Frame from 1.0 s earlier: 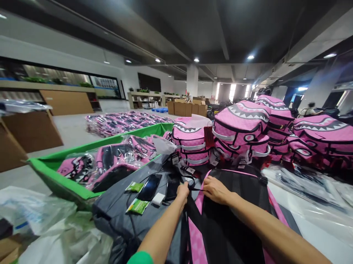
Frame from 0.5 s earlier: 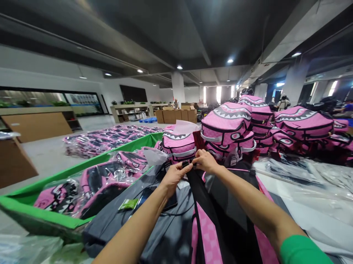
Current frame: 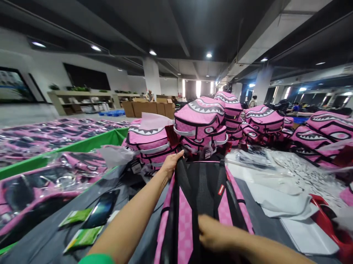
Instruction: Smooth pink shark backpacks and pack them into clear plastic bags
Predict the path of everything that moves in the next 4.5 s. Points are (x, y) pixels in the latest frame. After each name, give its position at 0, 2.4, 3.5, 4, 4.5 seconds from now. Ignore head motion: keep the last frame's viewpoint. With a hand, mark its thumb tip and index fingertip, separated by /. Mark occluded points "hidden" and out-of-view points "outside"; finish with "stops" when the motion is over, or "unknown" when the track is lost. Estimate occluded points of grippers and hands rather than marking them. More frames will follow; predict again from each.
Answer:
pink shark backpack: (204, 216) (199, 204) (206, 233) (203, 227) (206, 229)
left hand: (186, 151)/(184, 161) (189, 196)/(184, 212) (196, 188)/(195, 182) (196, 180)/(198, 172) (199, 174)/(197, 173)
right hand: (188, 240)/(182, 240) (205, 171)/(205, 161) (213, 185)/(212, 176) (212, 185)/(211, 179) (208, 178)/(209, 173)

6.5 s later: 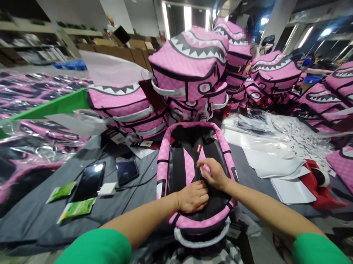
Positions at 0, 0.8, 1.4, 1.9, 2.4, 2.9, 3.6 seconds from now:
pink shark backpack: (196, 172) (196, 190) (196, 179) (194, 176) (196, 174) (198, 189) (198, 189)
clear plastic bag: hidden hidden (252, 135) (246, 137) (246, 128) (213, 161) (222, 171)
left hand: (205, 200)/(203, 201) (197, 192)/(197, 174) (207, 167)/(207, 153) (206, 166)/(207, 151) (206, 166)/(207, 152) (196, 174)/(199, 175) (193, 169)/(195, 159)
right hand: (200, 169)/(195, 166) (194, 192)/(186, 187) (223, 137)/(220, 137) (230, 135)/(232, 138) (236, 123)/(236, 124) (203, 174)/(201, 174) (204, 180)/(207, 171)

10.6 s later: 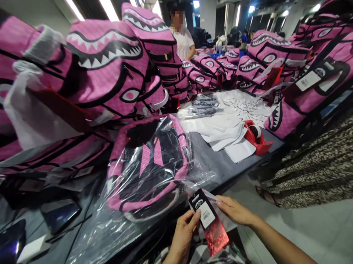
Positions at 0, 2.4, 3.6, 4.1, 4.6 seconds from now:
clear plastic bag: (146, 183) (154, 182) (167, 182) (161, 193) (171, 179)
right hand: (215, 202)/(209, 209) (225, 181)/(225, 178) (235, 189)/(242, 185) (240, 199)/(248, 198) (225, 178)/(229, 180)

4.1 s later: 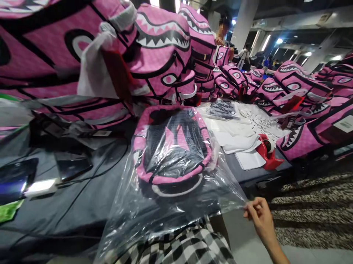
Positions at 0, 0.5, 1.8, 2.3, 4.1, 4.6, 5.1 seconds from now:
clear plastic bag: (171, 175) (182, 165) (171, 160) (170, 160) (171, 157) (170, 156) (170, 154)
right hand: (246, 201)/(251, 203) (232, 179)/(235, 182) (236, 163)/(231, 166) (238, 162)/(232, 165) (256, 156)/(255, 159) (272, 152)/(275, 157) (274, 162)/(279, 174)

